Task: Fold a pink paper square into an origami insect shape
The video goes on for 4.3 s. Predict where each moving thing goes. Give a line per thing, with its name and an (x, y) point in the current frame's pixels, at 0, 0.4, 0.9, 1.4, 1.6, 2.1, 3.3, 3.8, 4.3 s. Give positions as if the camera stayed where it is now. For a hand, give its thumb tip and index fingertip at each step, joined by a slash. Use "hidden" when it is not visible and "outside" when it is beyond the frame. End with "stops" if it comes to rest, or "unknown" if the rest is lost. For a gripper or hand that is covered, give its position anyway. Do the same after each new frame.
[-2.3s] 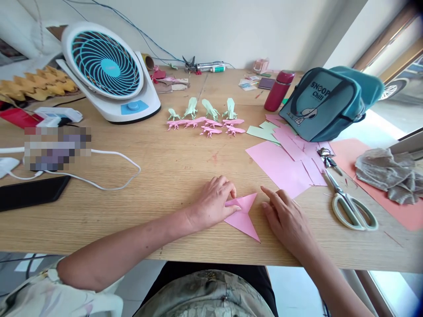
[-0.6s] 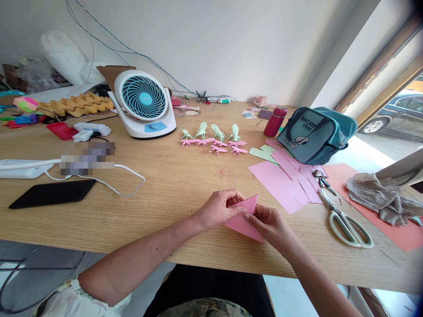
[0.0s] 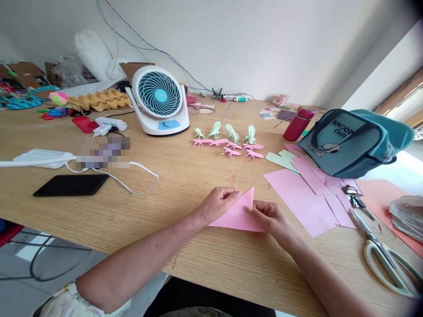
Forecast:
pink paper folded into a triangle: (241, 215) (260, 198) (264, 195) (264, 195) (263, 193) (259, 198) (243, 205) (248, 206) (253, 206)
left hand: (244, 192)/(234, 207) (238, 184)/(240, 196) (233, 183)/(231, 193) (242, 194)/(241, 202) (240, 192)/(239, 194) (239, 191)/(235, 197) (232, 179)/(234, 190) (242, 215)/(246, 221) (240, 216)/(243, 221)
right hand: (247, 210)/(253, 223) (266, 197)/(270, 212) (272, 194)/(271, 206) (270, 195)/(268, 205) (268, 197)/(269, 209) (260, 201)/(257, 202) (253, 215)/(249, 215) (258, 213)/(257, 218) (262, 209)/(264, 202)

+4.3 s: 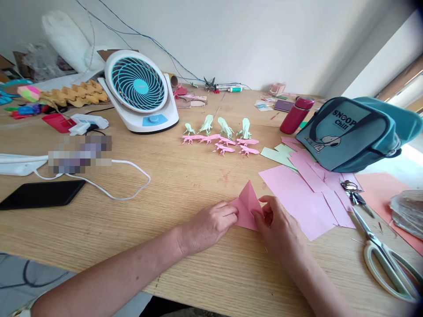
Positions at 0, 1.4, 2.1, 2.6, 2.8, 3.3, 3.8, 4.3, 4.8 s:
pink paper folded into a triangle: (247, 210) (253, 224) (251, 221) (242, 233) (243, 231) (242, 229) (242, 229) (248, 231) (267, 239)
left hand: (233, 222)/(236, 227) (239, 241)/(247, 237) (243, 245)/(250, 227) (245, 237)/(246, 216) (246, 237)/(245, 214) (239, 247)/(246, 224) (240, 238)/(249, 215) (252, 229)/(254, 214) (265, 232)/(265, 234)
right hand: (256, 212)/(259, 204) (261, 234)/(251, 219) (259, 230)/(247, 218) (254, 232)/(263, 230) (254, 233)/(260, 225) (256, 232)/(246, 221) (259, 229)/(264, 222) (263, 229)/(264, 220) (286, 245)/(288, 250)

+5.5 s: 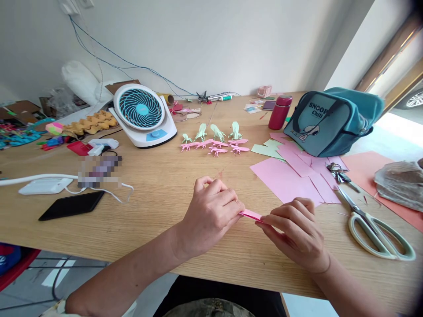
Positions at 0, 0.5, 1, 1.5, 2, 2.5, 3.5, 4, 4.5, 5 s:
pink paper folded into a triangle: (247, 214) (247, 213) (250, 216) (244, 228) (234, 217) (234, 218) stops
left hand: (243, 208)/(241, 212) (241, 206)/(237, 215) (240, 205)/(239, 216) (250, 211)/(241, 218) (234, 202)/(229, 207) (230, 236)/(238, 211) (232, 256)/(241, 215) (229, 269)/(245, 231) (229, 266)/(242, 223) (233, 263)/(244, 228)
right hand: (263, 221)/(264, 222) (262, 218)/(262, 219) (262, 218)/(260, 218) (263, 215)/(262, 216) (249, 223)/(238, 213) (246, 223)/(236, 213) (244, 236)/(239, 208) (245, 242)/(240, 215) (246, 241)/(239, 214) (251, 241)/(242, 214)

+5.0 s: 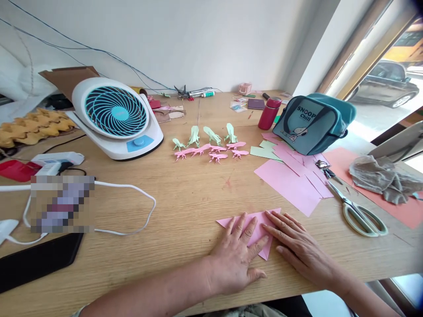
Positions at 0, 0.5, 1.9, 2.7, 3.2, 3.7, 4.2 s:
pink paper folded into a triangle: (258, 228) (257, 228) (243, 218) stops
left hand: (271, 277)/(268, 237) (269, 278)/(267, 233) (254, 250)/(244, 211) (253, 252)/(245, 210) (254, 254)/(246, 209) (252, 256)/(252, 214) (243, 233)/(240, 209)
right hand: (276, 248)/(265, 224) (273, 251)/(262, 225) (253, 222)/(245, 201) stops

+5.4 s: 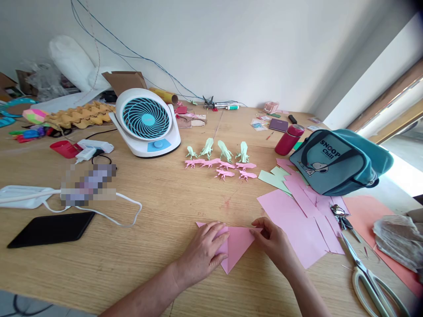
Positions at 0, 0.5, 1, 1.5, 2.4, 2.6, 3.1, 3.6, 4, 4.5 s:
right hand: (252, 228)/(253, 228) (251, 229)/(251, 224) (250, 230)/(250, 222) (250, 232)/(249, 226) (251, 232)/(250, 227) (250, 233)/(249, 227) (250, 234)/(252, 226) (250, 233)/(252, 222) (248, 235)/(248, 233) (246, 237)/(247, 232)

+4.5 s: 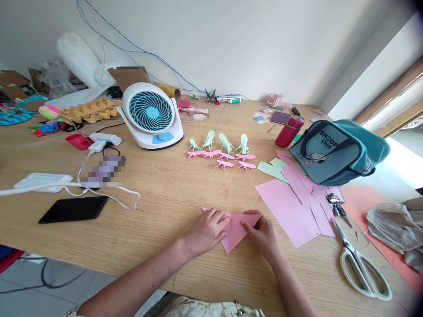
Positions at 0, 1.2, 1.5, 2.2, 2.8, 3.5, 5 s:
left hand: (229, 234)/(232, 220) (231, 250)/(236, 226) (231, 252)/(236, 227) (226, 238)/(231, 226) (226, 237)/(231, 227) (226, 236)/(231, 227) (229, 228)/(233, 219)
right hand: (242, 220)/(244, 216) (245, 218)/(242, 222) (245, 218)/(242, 221) (245, 218)/(242, 223) (243, 221)/(243, 220) (246, 222)/(244, 221) (253, 221)/(250, 216)

